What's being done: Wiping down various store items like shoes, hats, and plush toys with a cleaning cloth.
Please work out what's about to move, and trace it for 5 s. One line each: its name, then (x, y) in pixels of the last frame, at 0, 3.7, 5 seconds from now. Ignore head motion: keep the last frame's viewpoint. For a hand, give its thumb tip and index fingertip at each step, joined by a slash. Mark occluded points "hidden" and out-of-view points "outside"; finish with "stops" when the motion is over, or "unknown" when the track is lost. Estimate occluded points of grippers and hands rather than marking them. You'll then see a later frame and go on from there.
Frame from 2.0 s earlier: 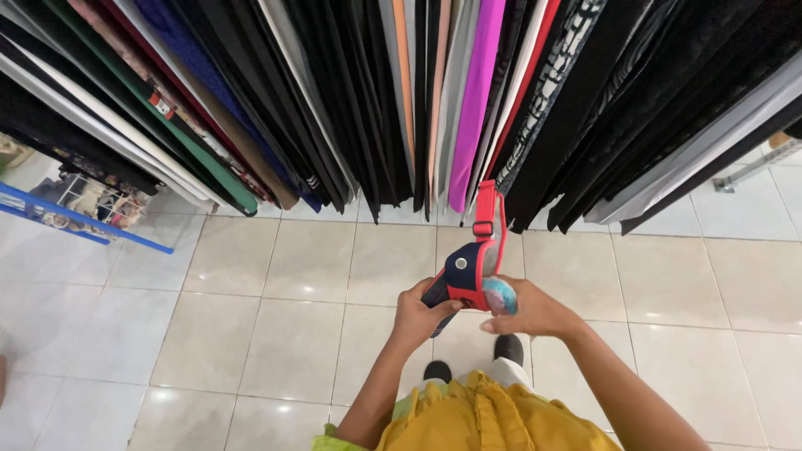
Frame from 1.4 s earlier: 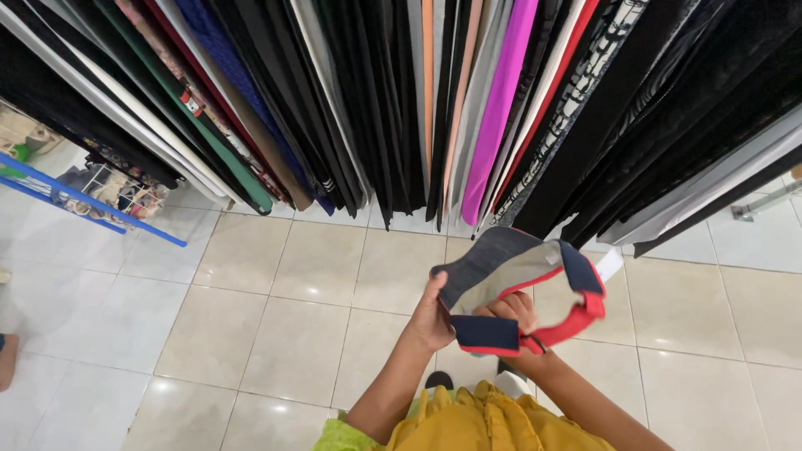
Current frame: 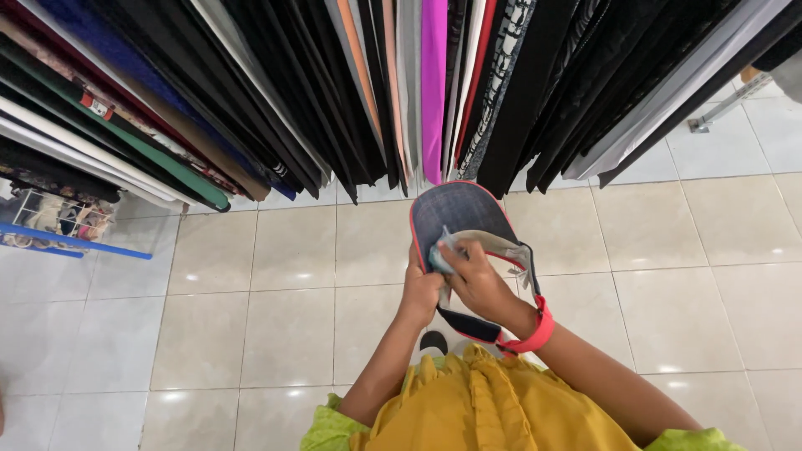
navy and red visor cap: (474, 244) hidden outside
blue and grey cleaning pad: (442, 254) outside outside
left hand: (440, 278)/(430, 232) outside unknown
right hand: (452, 275)/(441, 247) outside outside

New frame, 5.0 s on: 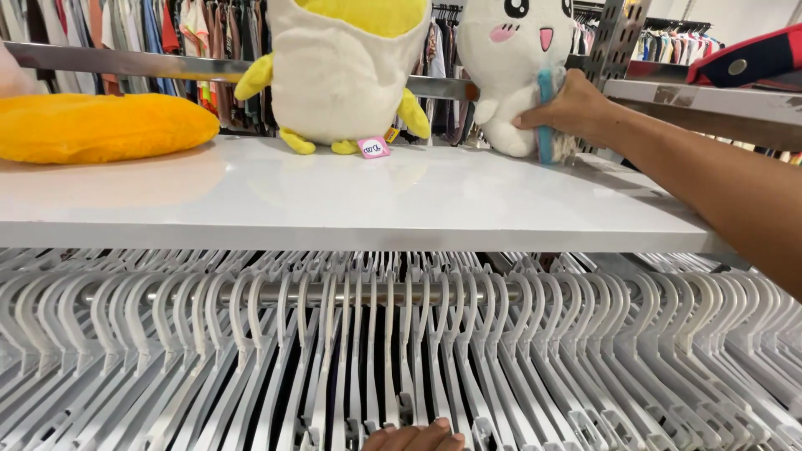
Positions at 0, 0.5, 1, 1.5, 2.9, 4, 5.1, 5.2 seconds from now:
blue and grey cleaning pad: (551, 115) (565, 82) (517, 396) outside outside hidden outside outside
white and orange hamster plush: (511, 69) (512, 75) (438, 376) outside outside outside outside outside
right hand: (517, 122)/(529, 109) (541, 105)/(577, 50) unknown

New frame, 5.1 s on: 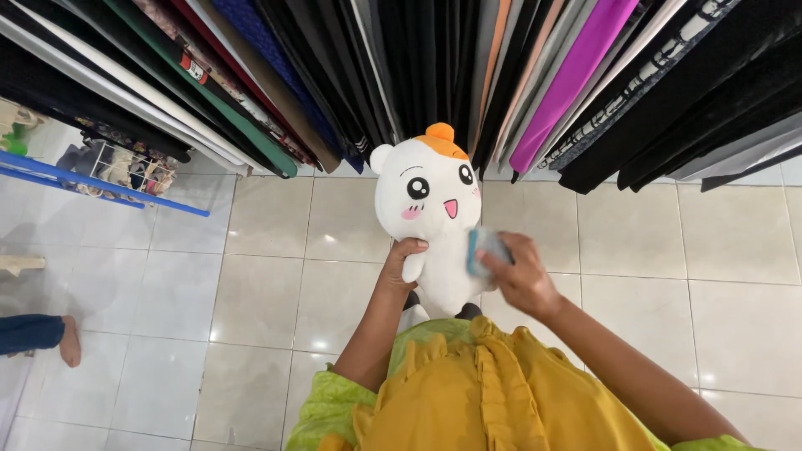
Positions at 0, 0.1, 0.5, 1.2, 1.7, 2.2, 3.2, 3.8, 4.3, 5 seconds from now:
blue and grey cleaning pad: (484, 252) (500, 241) (484, 248) (525, 246) (493, 258) (511, 193) (501, 232) (477, 236) (435, 254) (484, 274)
white and orange hamster plush: (432, 223) (428, 227) (428, 234) (469, 253) (449, 239) (450, 265) (450, 267) (419, 219) (433, 214) (407, 228)
left hand: (419, 243)/(434, 218) (415, 246)/(434, 224) (413, 253)/(435, 231) (450, 277)/(431, 229) (460, 270)/(408, 212) (432, 287)/(452, 258) (429, 288)/(447, 268) (413, 238)/(441, 220) (420, 240)/(436, 230) (389, 227)/(430, 208)
right hand: (490, 267)/(474, 259) (503, 263)/(487, 248) (501, 264)/(485, 250) (515, 236)/(499, 223) (489, 254)/(493, 217) (512, 222)/(499, 194) (501, 237)/(487, 225) (498, 269)/(468, 245) (454, 281)/(429, 259) (502, 290)/(483, 265)

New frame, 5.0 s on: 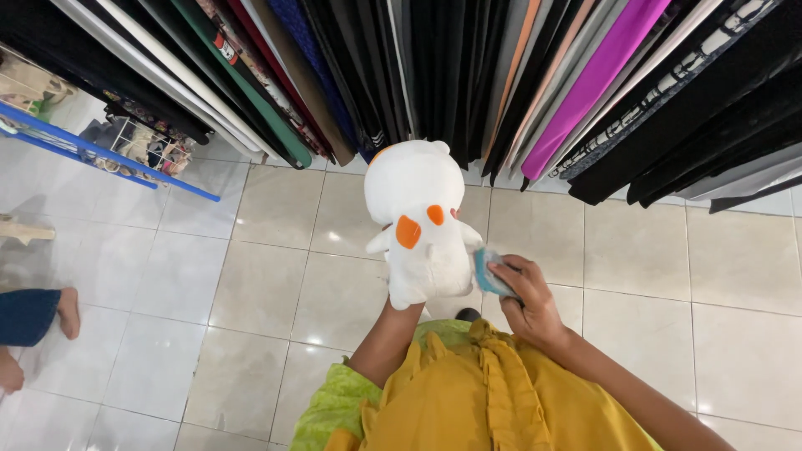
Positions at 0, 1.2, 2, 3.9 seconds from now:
blue and grey cleaning pad: (493, 273) (391, 271) (422, 238) hidden
white and orange hamster plush: (420, 223) (355, 205) (370, 141) hidden
left hand: (402, 221)/(444, 206) (346, 211)/(371, 191) (409, 178)/(321, 137) outside
right hand: (510, 291)/(493, 264) (414, 280)/(392, 260) (398, 247)/(429, 200) unknown

